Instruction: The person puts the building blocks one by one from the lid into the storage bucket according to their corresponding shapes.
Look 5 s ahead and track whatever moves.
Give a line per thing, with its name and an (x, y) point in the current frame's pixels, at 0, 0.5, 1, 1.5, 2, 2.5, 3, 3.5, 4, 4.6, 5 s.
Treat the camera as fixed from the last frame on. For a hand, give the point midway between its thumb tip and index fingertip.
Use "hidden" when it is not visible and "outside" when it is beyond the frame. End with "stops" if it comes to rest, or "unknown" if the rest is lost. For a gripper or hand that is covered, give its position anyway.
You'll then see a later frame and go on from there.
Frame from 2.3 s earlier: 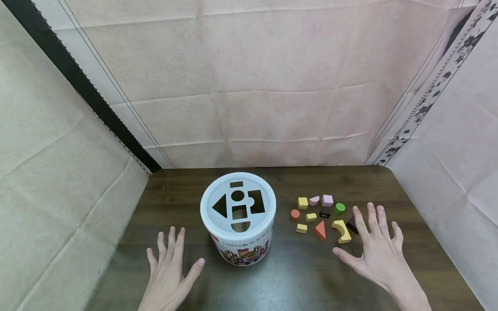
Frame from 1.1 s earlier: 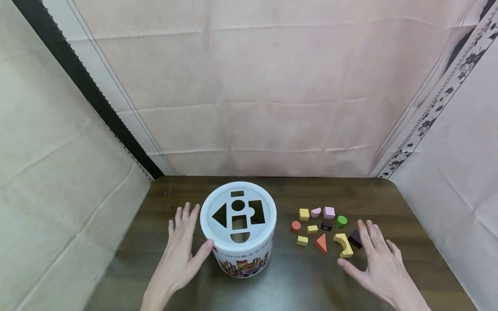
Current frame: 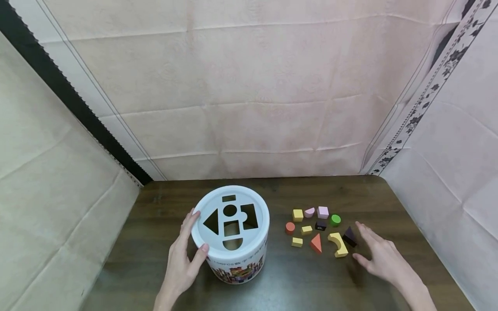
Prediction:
dark brown triangular block: (349, 237) (349, 237) (349, 237) (349, 237) (349, 236) (349, 227) (343, 221) (326, 214) (306, 209) (272, 207) (256, 209)
right hand: (353, 239) (355, 234) (350, 234) (350, 234) (350, 233) (350, 227) (344, 220) (329, 213) (310, 208) (277, 205) (261, 208)

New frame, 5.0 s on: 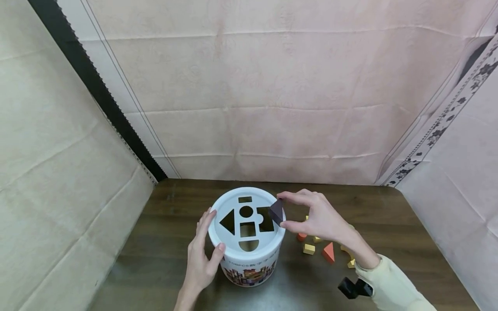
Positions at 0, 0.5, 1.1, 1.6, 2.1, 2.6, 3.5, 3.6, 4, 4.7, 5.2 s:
dark brown triangular block: (276, 212) (258, 212) (240, 213) (230, 217) (228, 223) hidden hidden hidden hidden hidden hidden
right hand: (278, 211) (262, 211) (243, 213) (233, 216) (232, 215) (310, 194) (355, 236) (355, 238) (356, 245) (353, 251) (350, 252)

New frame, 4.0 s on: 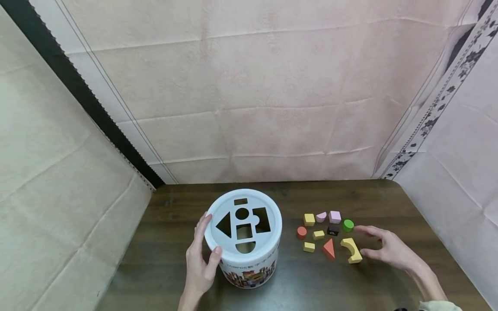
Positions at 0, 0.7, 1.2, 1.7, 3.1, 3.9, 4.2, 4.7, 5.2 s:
yellow arch block: (352, 251) (352, 251) (352, 251) (352, 250) (347, 239) (332, 224) (324, 219) (309, 214) (288, 214)
right hand: (355, 240) (353, 246) (350, 248) (349, 249) (346, 239) (332, 223) (325, 217) (311, 213) (290, 212)

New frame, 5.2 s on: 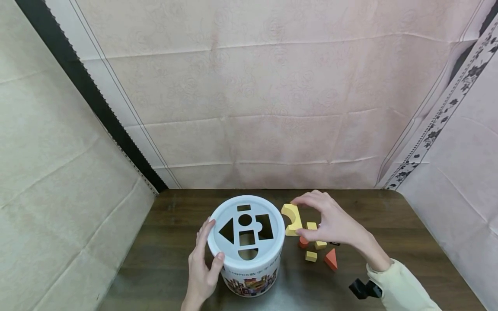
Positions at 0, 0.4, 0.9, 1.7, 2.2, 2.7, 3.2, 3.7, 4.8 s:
yellow arch block: (293, 219) (277, 219) (268, 221) hidden hidden hidden hidden hidden hidden
right hand: (293, 219) (277, 218) (267, 221) (276, 215) (328, 209) (347, 219) (353, 226) (354, 231) (349, 235)

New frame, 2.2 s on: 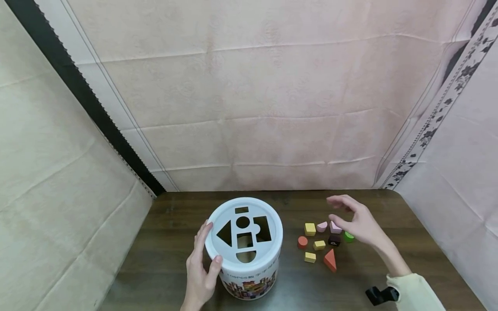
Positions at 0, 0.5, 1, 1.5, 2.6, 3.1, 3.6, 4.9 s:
green cylinder block: (349, 237) (349, 237) (349, 237) (349, 237) (350, 236) (349, 236) (344, 228) (320, 214)
right hand: (326, 209) (345, 220) (351, 227) (352, 232) (348, 235) (348, 236) (343, 228) (320, 214)

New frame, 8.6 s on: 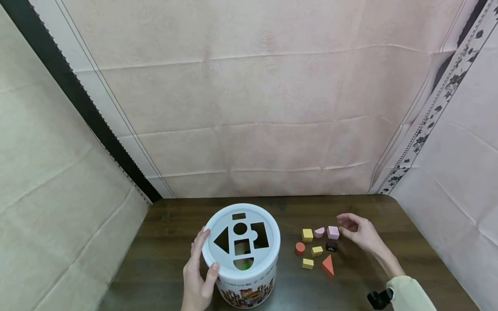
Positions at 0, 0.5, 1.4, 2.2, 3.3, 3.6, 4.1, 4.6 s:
pink cube block: (333, 232) (333, 232) (333, 232) (333, 234) (317, 226) (311, 225) (302, 225) (280, 231)
right hand: (336, 224) (337, 228) (336, 232) (336, 234) (320, 227) (314, 226) (305, 226) (283, 231)

